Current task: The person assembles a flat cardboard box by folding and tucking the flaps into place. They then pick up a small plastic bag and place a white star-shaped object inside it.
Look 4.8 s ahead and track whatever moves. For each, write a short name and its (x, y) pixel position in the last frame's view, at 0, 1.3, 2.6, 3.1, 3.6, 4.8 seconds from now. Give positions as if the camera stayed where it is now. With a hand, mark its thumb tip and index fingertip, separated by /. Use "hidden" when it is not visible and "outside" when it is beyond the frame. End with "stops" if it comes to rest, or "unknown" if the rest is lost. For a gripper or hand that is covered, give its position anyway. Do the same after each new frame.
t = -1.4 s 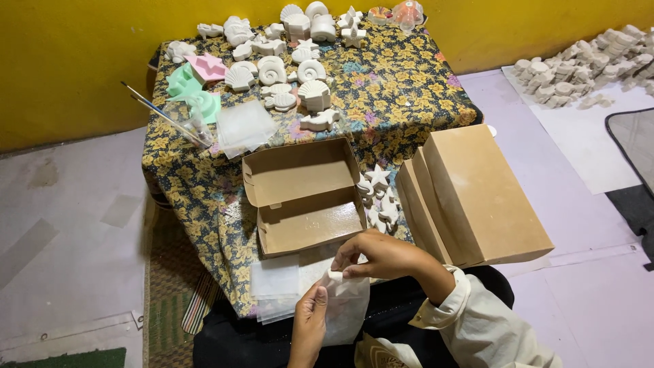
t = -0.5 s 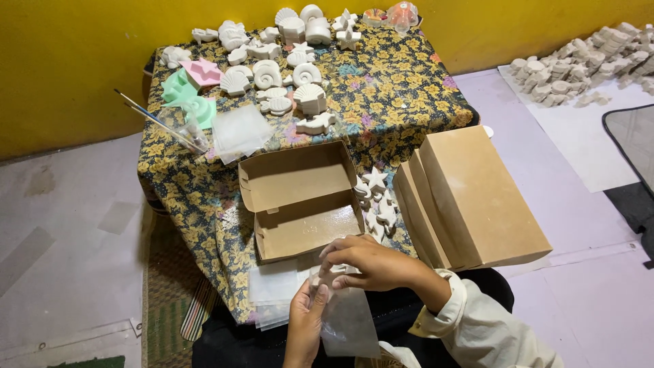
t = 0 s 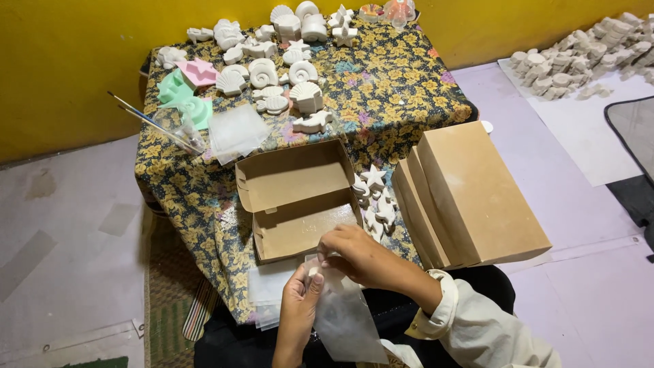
translucent plastic bag: (344, 315) (348, 277) (326, 223) (334, 210) (340, 218) (340, 220)
white plaster star: (315, 275) (356, 276) (331, 242) (334, 236) (334, 244) (329, 250)
left hand: (322, 275)/(327, 260) (350, 254)/(343, 253) (297, 183)/(280, 164) (339, 267)/(331, 251) (341, 274)/(334, 255) (326, 276)/(318, 254)
right hand: (326, 265)/(329, 259) (354, 293)/(337, 275) (334, 247)/(323, 229) (341, 239)/(337, 230) (352, 230)/(346, 235) (343, 243)/(335, 216)

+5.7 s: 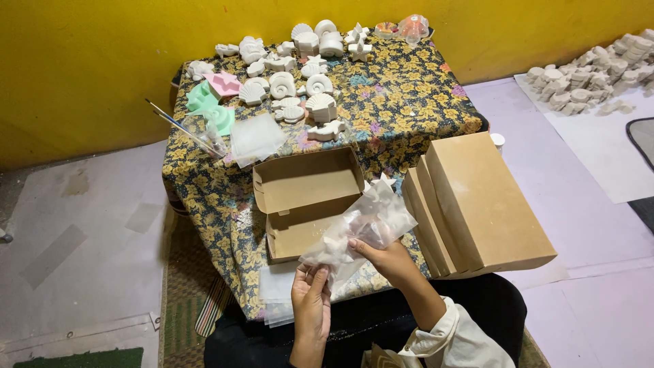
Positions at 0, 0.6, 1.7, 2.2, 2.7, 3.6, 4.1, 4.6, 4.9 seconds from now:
translucent plastic bag: (358, 234) (356, 235) (340, 234) (331, 247) (341, 260) (340, 257) (339, 259) (339, 259) (341, 265)
white plaster star: (335, 252) (337, 256) (332, 263) (339, 267) (347, 276) stops
left hand: (324, 272)/(313, 262) (322, 271)/(321, 261) (349, 281)/(334, 265) (340, 273)/(332, 271) (335, 264)/(334, 260) (323, 252)/(321, 248) (318, 251)/(315, 246) (326, 261)/(319, 244) (324, 257)/(319, 245)
right hand: (353, 245)/(352, 235) (357, 235)/(353, 237) (350, 251)/(348, 245) (349, 255)/(354, 260) (358, 252)/(358, 256) (357, 245)/(353, 237) (364, 238)/(366, 238) (355, 252)/(353, 234) (356, 248)/(354, 237)

